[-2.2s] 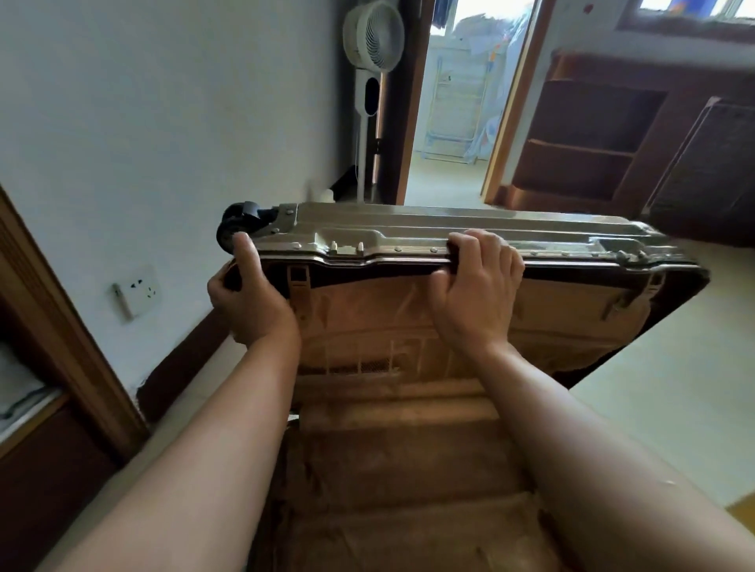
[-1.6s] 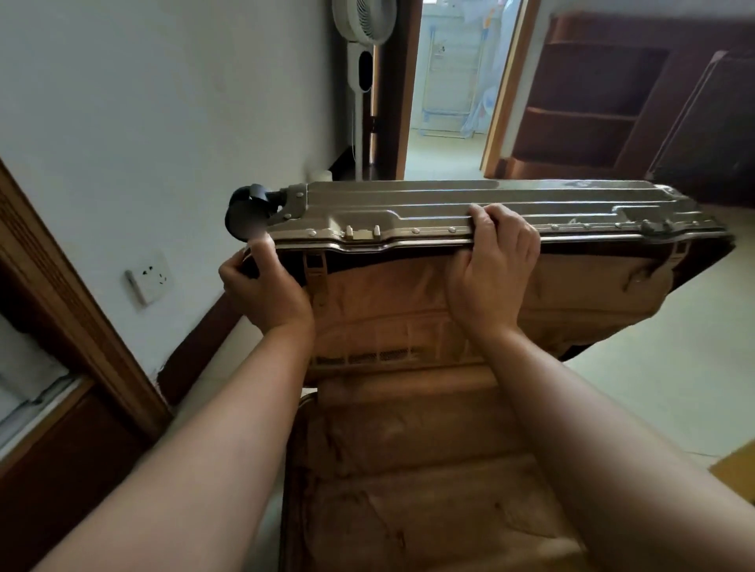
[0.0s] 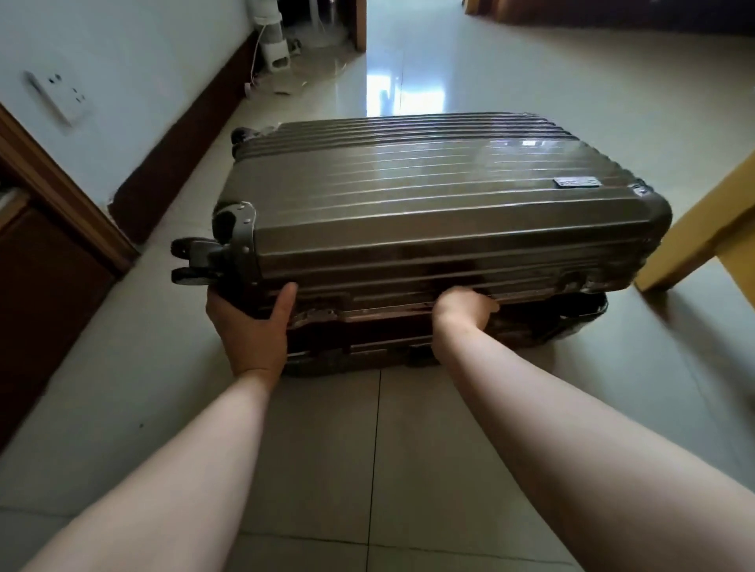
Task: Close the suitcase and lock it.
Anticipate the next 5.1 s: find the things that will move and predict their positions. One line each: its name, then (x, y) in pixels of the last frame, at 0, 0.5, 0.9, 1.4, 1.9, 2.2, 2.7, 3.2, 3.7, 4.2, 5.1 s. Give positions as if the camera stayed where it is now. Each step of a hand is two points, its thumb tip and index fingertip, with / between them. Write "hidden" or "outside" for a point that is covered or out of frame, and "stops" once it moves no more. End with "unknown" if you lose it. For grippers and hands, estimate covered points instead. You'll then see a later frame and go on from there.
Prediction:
bronze ribbed hard-shell suitcase: (431, 236) (422, 229) (424, 228) (419, 226) (410, 228) stops
left hand: (287, 283)/(225, 272) (279, 294)/(239, 288) (287, 281)/(207, 295) (476, 254)/(456, 210) (511, 263)/(485, 221) stops

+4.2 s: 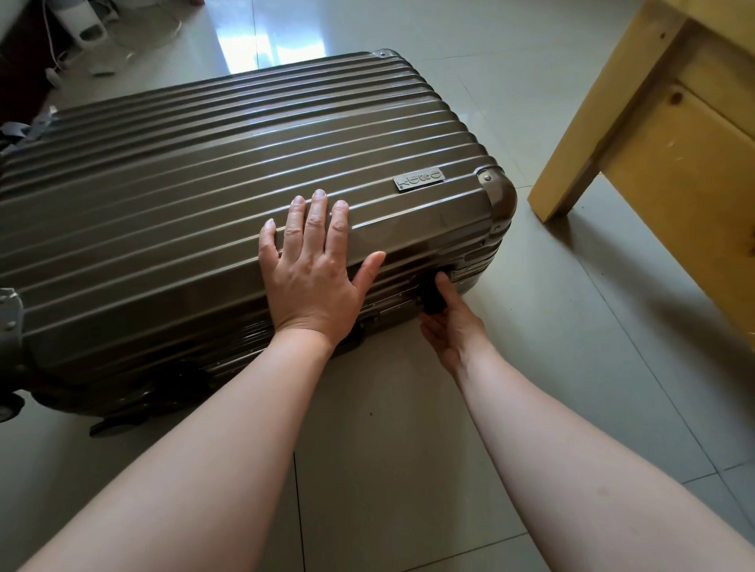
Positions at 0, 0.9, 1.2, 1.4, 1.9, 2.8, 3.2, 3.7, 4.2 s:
bronze ribbed hard-shell suitcase: (248, 226) (249, 222) (249, 222) (249, 221) (249, 221) (239, 229) (232, 238) (239, 238) (240, 237)
left hand: (375, 245)/(335, 203) (374, 245)/(334, 201) (374, 244)/(334, 201) (374, 244)/(334, 201) (373, 244)/(336, 201) (111, 374)/(103, 371) (170, 382)/(184, 383) (169, 369)/(194, 376) (174, 375)/(191, 376)
right hand: (433, 274)/(432, 293) (436, 280)/(427, 281) (433, 275)/(426, 280) (433, 275)/(431, 285) (432, 270)/(429, 284) (135, 301)/(135, 261) (133, 294)/(144, 241) stops

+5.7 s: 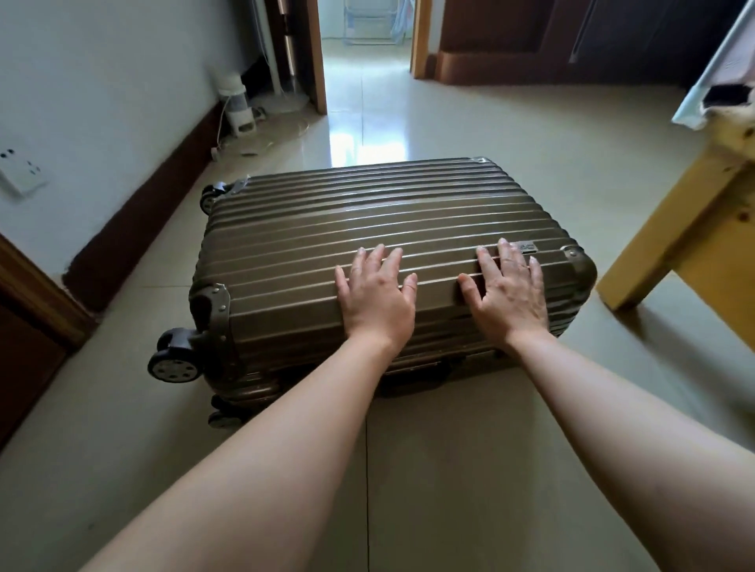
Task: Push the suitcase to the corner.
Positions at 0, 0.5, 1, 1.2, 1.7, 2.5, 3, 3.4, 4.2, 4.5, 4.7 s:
bronze ribbed hard-shell suitcase: (383, 271) (371, 272) (375, 275) (377, 274) (389, 270) (398, 272) (379, 267) (358, 252) (150, 82) (76, 46) (62, 38)
left hand: (410, 270)/(395, 242) (463, 251)/(435, 228) (479, 247)/(439, 222) (517, 251)/(479, 221) (546, 246)/(508, 217) (546, 248)/(509, 219) (547, 233)/(502, 204) (538, 150)/(464, 117) outside outside outside
right hand: (463, 274)/(483, 244) (552, 257)/(584, 251) (604, 294)/(577, 308) (554, 300)/(558, 313) (533, 308)/(522, 313) (549, 291)/(539, 299) (552, 277)/(533, 288) (542, 202)/(520, 222) outside outside outside

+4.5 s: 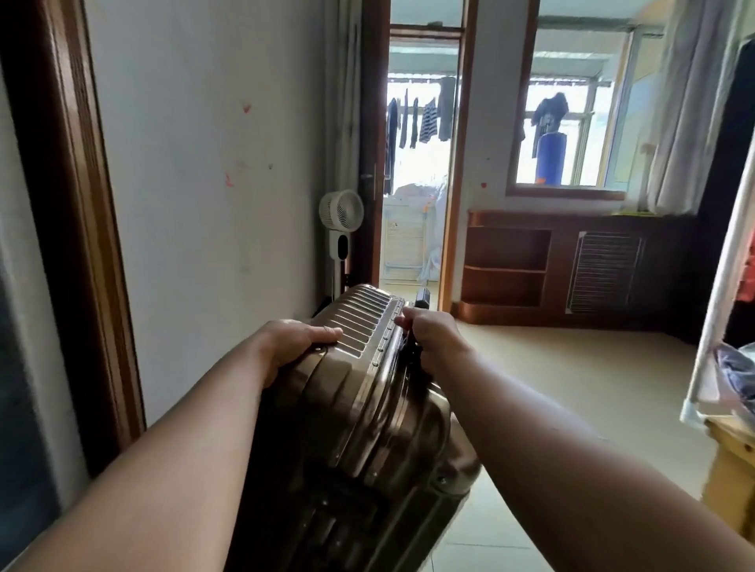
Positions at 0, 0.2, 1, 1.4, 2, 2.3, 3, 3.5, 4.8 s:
bronze ribbed hard-shell suitcase: (354, 436) (346, 430) (351, 433) (364, 434) (402, 438) (404, 428) (416, 386) (404, 342) (452, 287)
left hand: (346, 338)/(336, 349) (324, 332)/(319, 349) (304, 337)/(304, 351) (321, 335)/(319, 348) (357, 334)/(354, 345) (362, 330)/(363, 339) (376, 295)/(366, 303) (393, 290)/(361, 289) (434, 276)/(418, 272)
right hand: (400, 315)/(395, 319) (381, 298)/(371, 302) (388, 295)/(404, 307) (401, 301)/(426, 313) (436, 312)/(455, 329) (430, 304)/(449, 323) (443, 283)/(459, 299) (420, 286)/(446, 302) (463, 273)/(489, 281)

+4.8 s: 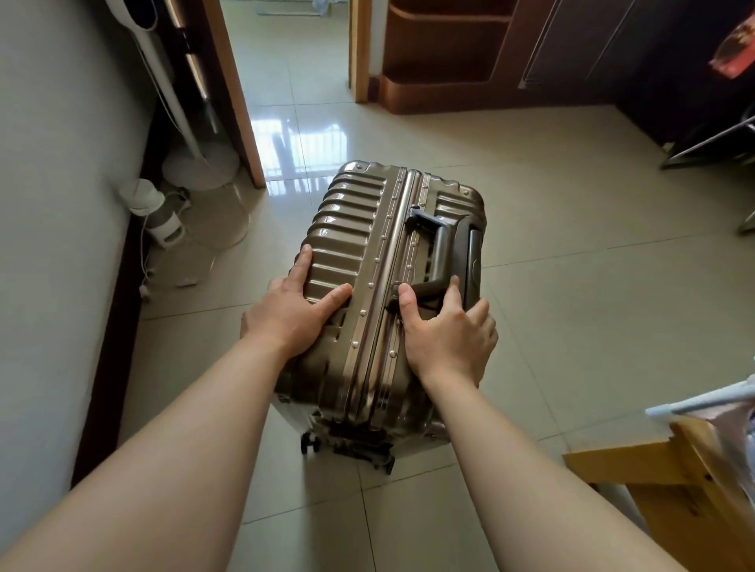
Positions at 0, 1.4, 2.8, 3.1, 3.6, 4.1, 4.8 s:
bronze ribbed hard-shell suitcase: (383, 307) (508, 113) (583, 61) (596, 56) (632, 44) (657, 36) (686, 24)
left hand: (344, 282)/(307, 241) (489, 94)/(468, 75) (568, 47)/(556, 32) (583, 39)/(571, 26) (622, 30)/(610, 19) (647, 21)/(635, 12) (674, 12)/(659, 4)
right hand: (408, 286)/(459, 273) (528, 96)/(554, 110) (598, 49)/(620, 68) (611, 42)/(631, 62) (649, 37)/(667, 56) (673, 27)/(690, 43) (701, 16)/(716, 30)

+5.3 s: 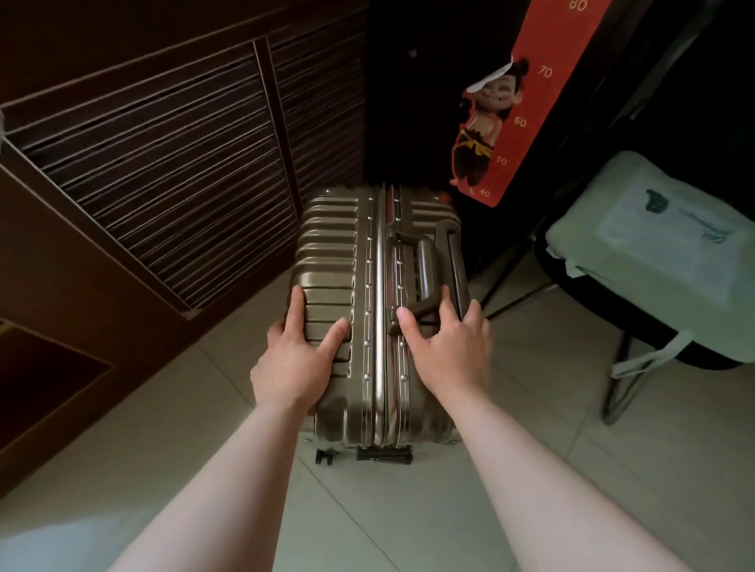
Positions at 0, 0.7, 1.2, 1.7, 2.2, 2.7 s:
bronze ribbed hard-shell suitcase: (377, 316) (405, 219) (410, 180) (407, 149) (420, 136) (428, 130)
left hand: (343, 317)/(295, 279) (382, 221)/(334, 201) (393, 175)/(346, 167) (402, 151)/(354, 151) (417, 138)/(371, 152) (430, 135)/(388, 150)
right hand: (405, 309)/(446, 290) (430, 207)/(454, 193) (432, 160)/(447, 147) (437, 132)/(449, 127) (448, 131)/(456, 118) (457, 122)/(461, 106)

